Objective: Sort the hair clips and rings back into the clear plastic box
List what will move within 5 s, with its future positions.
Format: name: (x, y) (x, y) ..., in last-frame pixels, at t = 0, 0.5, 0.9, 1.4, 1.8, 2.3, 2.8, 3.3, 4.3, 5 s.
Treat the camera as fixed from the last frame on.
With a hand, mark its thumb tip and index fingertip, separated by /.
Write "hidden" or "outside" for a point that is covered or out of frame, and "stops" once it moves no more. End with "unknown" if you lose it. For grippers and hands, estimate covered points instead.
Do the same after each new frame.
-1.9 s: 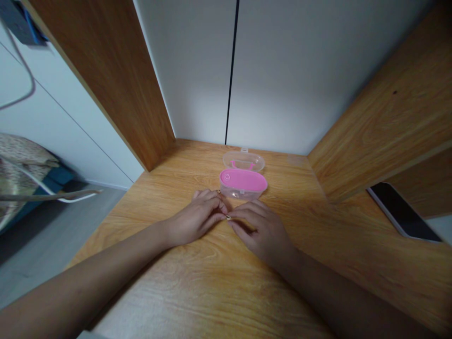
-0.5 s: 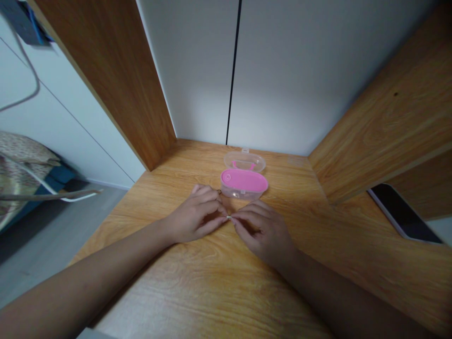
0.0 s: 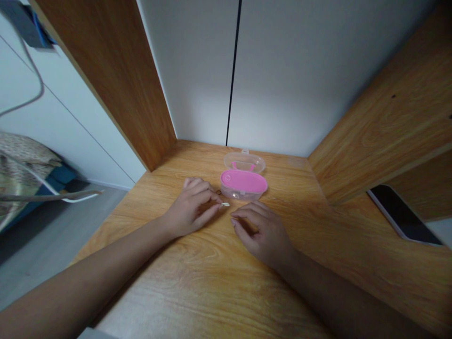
light gold ring: (225, 204) (233, 175) (237, 179) stops
black ring: (218, 192) (218, 192) (218, 192) (218, 193) hidden hidden hidden (232, 213) (231, 214) (231, 218)
left hand: (220, 206)/(219, 206) (232, 175)/(227, 174) (232, 174)/(230, 176) (219, 194)/(216, 190) (216, 193)/(214, 192) (204, 192)/(202, 193) (205, 187)/(205, 191) (233, 211)/(229, 212) (230, 218)/(230, 214) (232, 225)/(231, 221)

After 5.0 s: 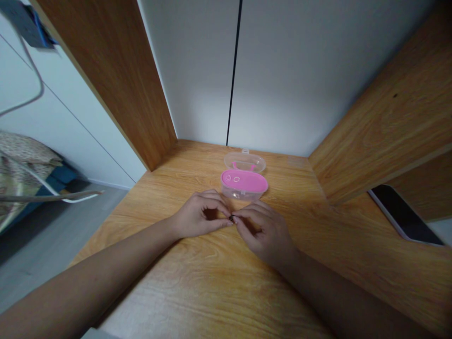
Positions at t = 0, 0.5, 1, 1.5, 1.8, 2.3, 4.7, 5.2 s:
black ring: (232, 218) (231, 216) (232, 215) (232, 214) (232, 213) (233, 215) (228, 203) (227, 204)
left hand: (233, 225)/(232, 220) (232, 222)/(231, 219) (231, 218)/(232, 217) (230, 218)/(232, 217) (231, 217)/(232, 216) (231, 220)/(231, 220) (226, 208)/(223, 209) (227, 209)/(224, 211)

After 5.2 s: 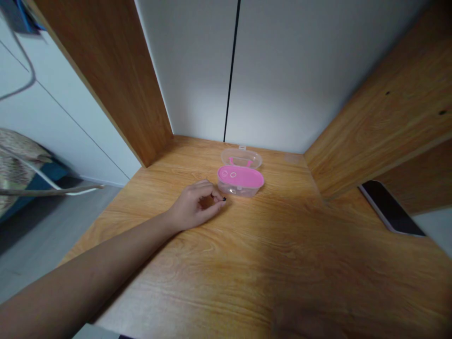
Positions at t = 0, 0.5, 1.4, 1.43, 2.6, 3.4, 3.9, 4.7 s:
black ring: (224, 199) (223, 194) (246, 174) stops
silver ring with pale green stone: hidden hidden (203, 196) (203, 196) (203, 196) (203, 196) (222, 229) (228, 210)
left hand: (224, 203)/(220, 205) (222, 198)/(220, 198) (245, 168)/(237, 172) (245, 168)/(237, 172) (206, 192)/(208, 191) (209, 194)/(212, 192) (212, 194)/(209, 195) (224, 213)/(226, 208)

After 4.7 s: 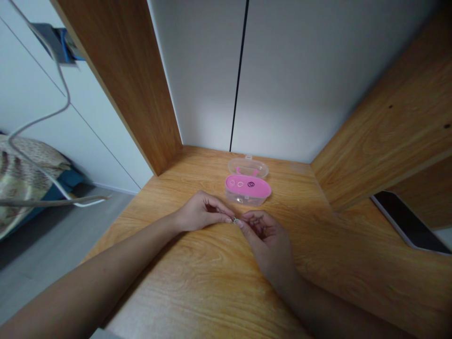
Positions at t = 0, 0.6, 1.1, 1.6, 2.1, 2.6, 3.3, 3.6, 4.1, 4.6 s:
silver ring with pale green stone: (236, 220) (234, 222) (233, 222) (233, 225) (234, 226) (232, 224) (232, 236) stops
left hand: (233, 223)/(234, 218) (233, 229)/(236, 220) (232, 228)/(235, 221) (234, 232)/(238, 224) (233, 234)/(238, 224) (233, 231)/(233, 225) (231, 243)/(237, 236) (231, 245)/(237, 239) stops
right hand: (240, 221)/(242, 222) (239, 223)/(242, 223) (239, 221)/(241, 223) (236, 223)/(242, 223) (237, 225)/(241, 224) (238, 227)/(240, 228) (231, 238)/(230, 234) stops

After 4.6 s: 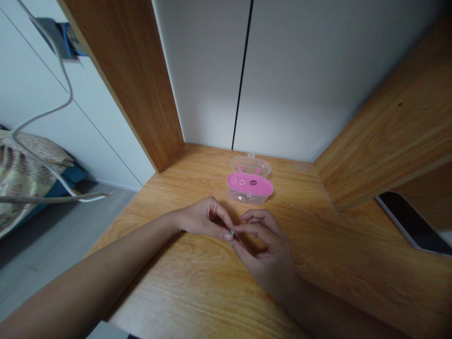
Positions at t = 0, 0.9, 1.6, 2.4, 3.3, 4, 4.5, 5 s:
silver ring with pale green stone: (232, 233) (233, 231) (232, 229) (233, 230) (234, 202) (252, 192) (263, 187) (263, 187)
left hand: (232, 243)/(239, 238) (233, 241)/(237, 236) (234, 240)/(236, 238) (233, 242)/(237, 236) (238, 209)/(233, 208) (263, 184)/(259, 182) (237, 171)/(231, 157) (248, 210)/(232, 161)
right hand: (235, 236)/(233, 232) (235, 236)/(232, 230) (233, 237)/(231, 227) (234, 236)/(231, 229) (233, 246)/(233, 221) (233, 247)/(231, 220) (234, 244)/(231, 220) (235, 243)/(231, 222)

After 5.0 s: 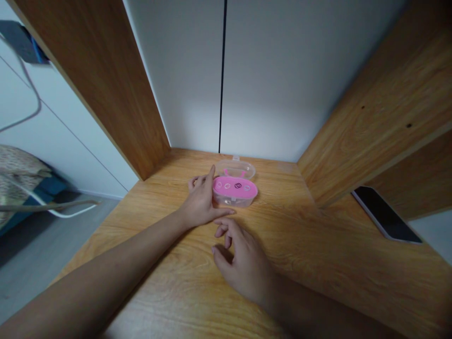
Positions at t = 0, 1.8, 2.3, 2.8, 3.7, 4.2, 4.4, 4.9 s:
right hand: (220, 249)/(215, 228) (220, 252)/(213, 229) (221, 250)/(213, 228) (244, 219)/(252, 205) (244, 215)/(250, 187) stops

